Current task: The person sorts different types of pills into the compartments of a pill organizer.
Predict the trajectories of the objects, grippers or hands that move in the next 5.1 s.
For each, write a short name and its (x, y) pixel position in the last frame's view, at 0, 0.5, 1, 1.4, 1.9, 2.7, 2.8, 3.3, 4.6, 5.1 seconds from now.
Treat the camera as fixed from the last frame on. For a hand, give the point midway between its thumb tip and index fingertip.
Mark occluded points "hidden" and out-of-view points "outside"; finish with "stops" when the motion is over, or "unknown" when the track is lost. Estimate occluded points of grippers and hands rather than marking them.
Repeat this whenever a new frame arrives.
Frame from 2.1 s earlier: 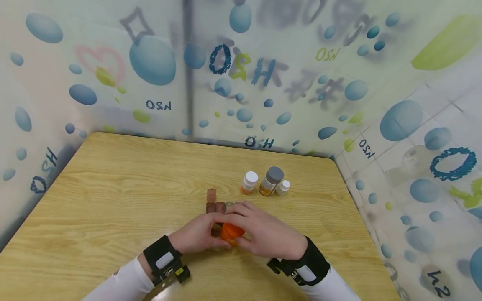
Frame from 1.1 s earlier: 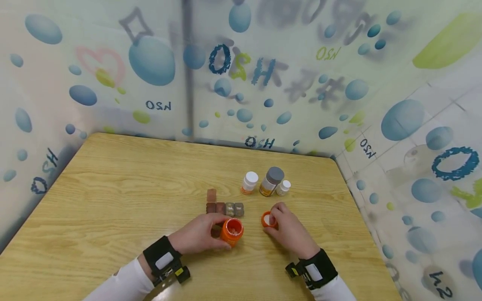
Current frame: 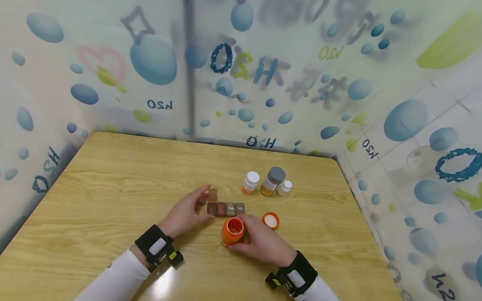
orange pill bottle: (232, 232) (239, 209) (228, 204) (223, 204) (222, 204) (221, 205) (221, 205) (222, 207) (233, 207) (235, 219)
right hand: (236, 236) (245, 211) (239, 202) (235, 201) (233, 201) (232, 204) (232, 205) (229, 206) (241, 206) (238, 222)

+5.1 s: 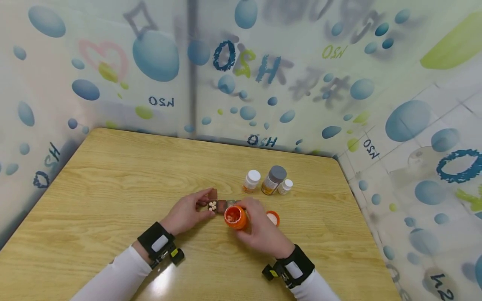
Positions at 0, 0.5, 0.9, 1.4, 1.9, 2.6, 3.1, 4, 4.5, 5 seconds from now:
orange pill bottle: (236, 217) (229, 229) stops
orange bottle cap: (272, 219) (272, 219) (272, 219) (270, 220) (252, 220) (233, 221) stops
left hand: (219, 201) (220, 201) (220, 195) (238, 231) stops
right hand: (240, 220) (233, 231) (267, 215) (272, 219) (252, 222) (234, 225) stops

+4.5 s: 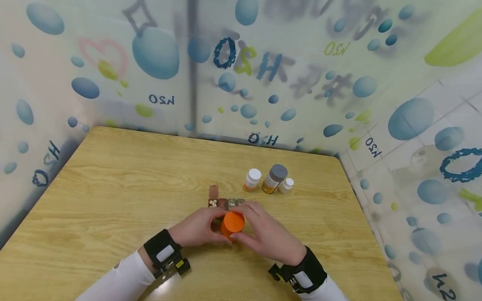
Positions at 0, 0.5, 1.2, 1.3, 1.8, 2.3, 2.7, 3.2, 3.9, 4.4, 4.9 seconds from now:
orange pill bottle: (230, 229) (230, 229) (229, 229) (230, 229) (230, 229) (229, 229) (229, 229) (229, 229) (237, 177) (231, 179) (233, 177)
orange bottle cap: (234, 222) (234, 222) (234, 221) (234, 221) (233, 221) (233, 221) (232, 221) (233, 222) (242, 166) (234, 169) (236, 168)
left hand: (238, 231) (239, 230) (239, 230) (239, 231) (238, 230) (238, 230) (238, 230) (239, 231) (222, 199) (217, 199) (216, 202)
right hand: (238, 224) (237, 223) (236, 221) (235, 222) (235, 225) (236, 222) (235, 222) (235, 224) (244, 167) (237, 169) (234, 188)

